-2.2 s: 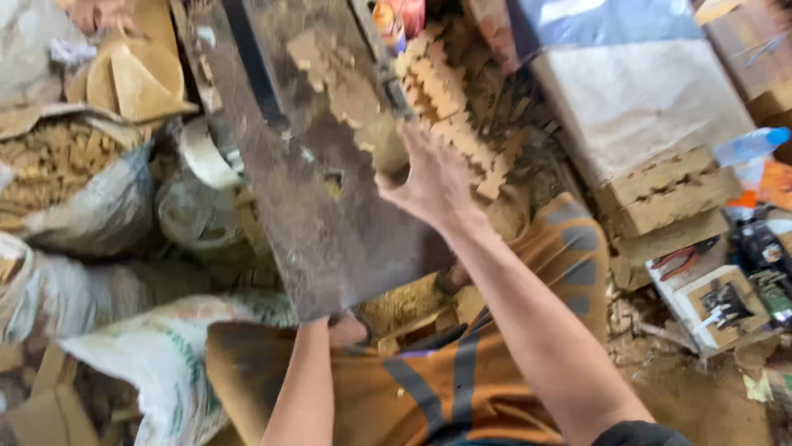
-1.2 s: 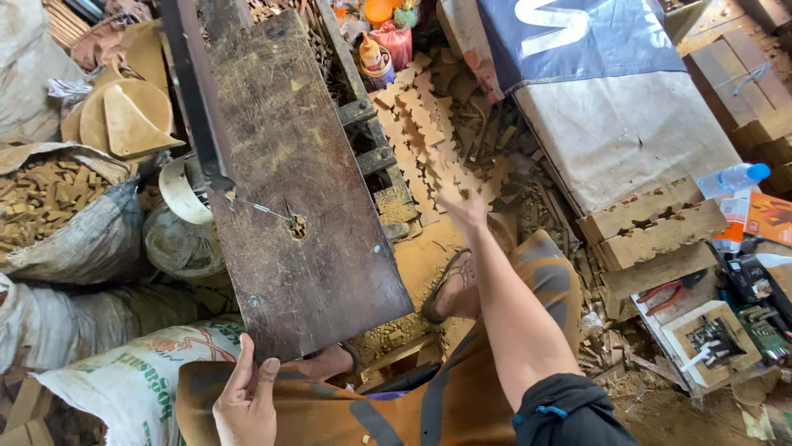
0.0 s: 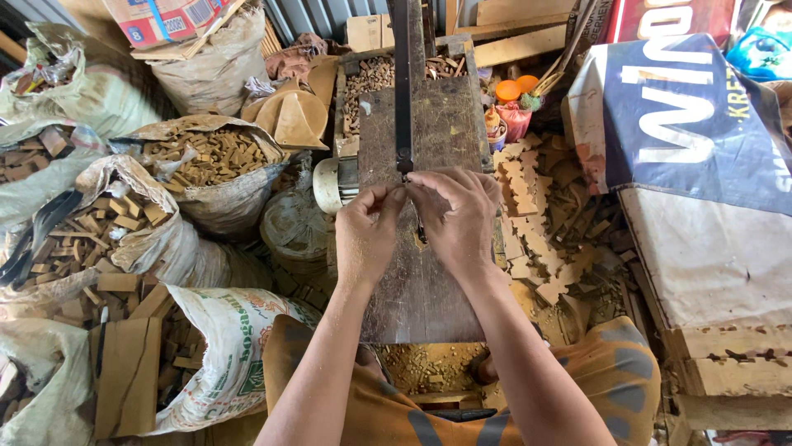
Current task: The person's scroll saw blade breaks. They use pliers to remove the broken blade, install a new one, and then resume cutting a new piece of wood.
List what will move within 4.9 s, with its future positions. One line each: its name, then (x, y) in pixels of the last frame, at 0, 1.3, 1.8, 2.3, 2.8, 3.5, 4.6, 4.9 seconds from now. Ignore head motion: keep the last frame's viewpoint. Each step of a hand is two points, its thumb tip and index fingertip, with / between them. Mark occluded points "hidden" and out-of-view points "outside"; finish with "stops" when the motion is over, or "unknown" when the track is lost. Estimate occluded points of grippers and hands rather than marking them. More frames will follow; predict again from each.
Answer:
right hand: (416, 185)/(411, 178) (401, 184)/(409, 187) (406, 180)/(412, 187) (415, 188)/(420, 193) (416, 189)/(413, 194) (422, 180)/(411, 178) (435, 177)/(406, 206) (415, 188)/(414, 201)

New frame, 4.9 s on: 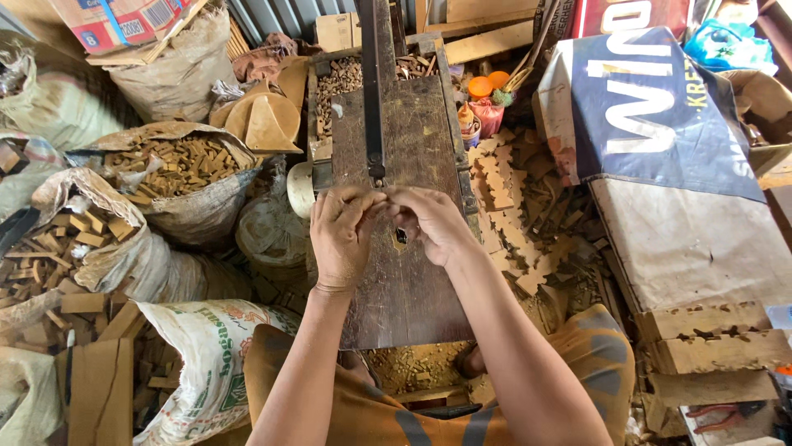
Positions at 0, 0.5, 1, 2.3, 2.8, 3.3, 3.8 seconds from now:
long dark scroll saw arm: (370, 74) (370, 74) (371, 5) outside outside outside (376, 4)
left hand: (382, 201)/(381, 199) (321, 172)/(322, 173) (447, 124)/(445, 121) (457, 126)/(432, 136) (456, 128)/(436, 145) (457, 109)/(464, 78) (394, 116)/(358, 120)
right hand: (390, 190)/(390, 202) (418, 190)/(424, 197) (381, 211)/(386, 208) (405, 149)/(406, 136) (397, 228)/(392, 222) (417, 215)/(409, 199) (676, 221)/(663, 218)

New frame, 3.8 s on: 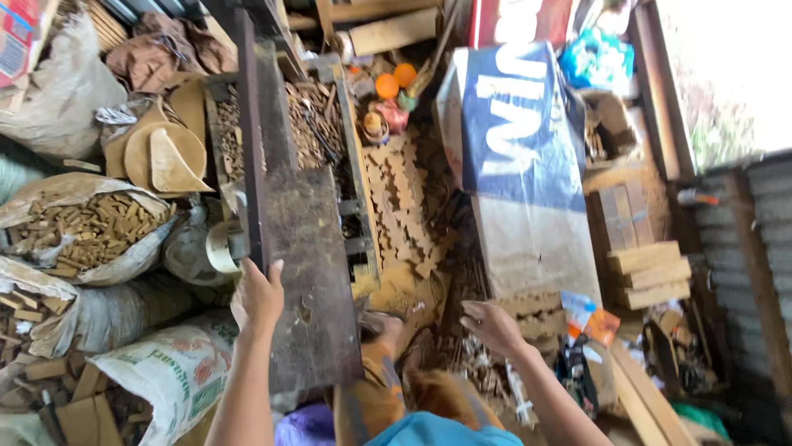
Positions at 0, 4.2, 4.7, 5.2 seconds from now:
long dark scroll saw arm: (252, 149) (285, 114) stops
right hand: (460, 317)/(462, 302) outside outside (189, 244)/(194, 245)

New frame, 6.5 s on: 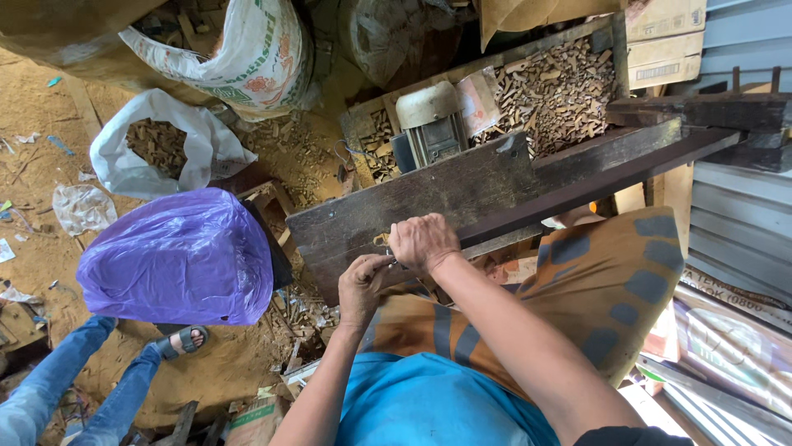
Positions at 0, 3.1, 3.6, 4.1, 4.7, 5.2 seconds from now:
long dark scroll saw arm: (582, 195) (529, 182) (529, 182) (561, 194) (565, 196) (568, 198)
left hand: (388, 266)/(392, 258) (482, 173)/(487, 150) (495, 251)/(497, 218) (378, 276)/(386, 249) (382, 270)/(390, 257) (386, 264)/(391, 253)
right hand: (392, 230)/(406, 242) outside (710, 201)/(700, 171) (409, 237)/(413, 238) (399, 222)/(412, 238) (396, 221)/(406, 234)

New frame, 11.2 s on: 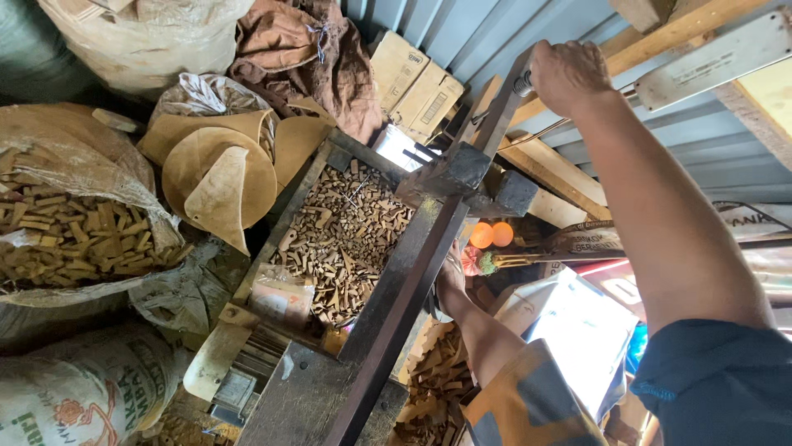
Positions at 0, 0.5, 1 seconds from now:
right hand: (535, 62)/(547, 68) (539, 66)/(551, 58) (495, 222)/(490, 225)

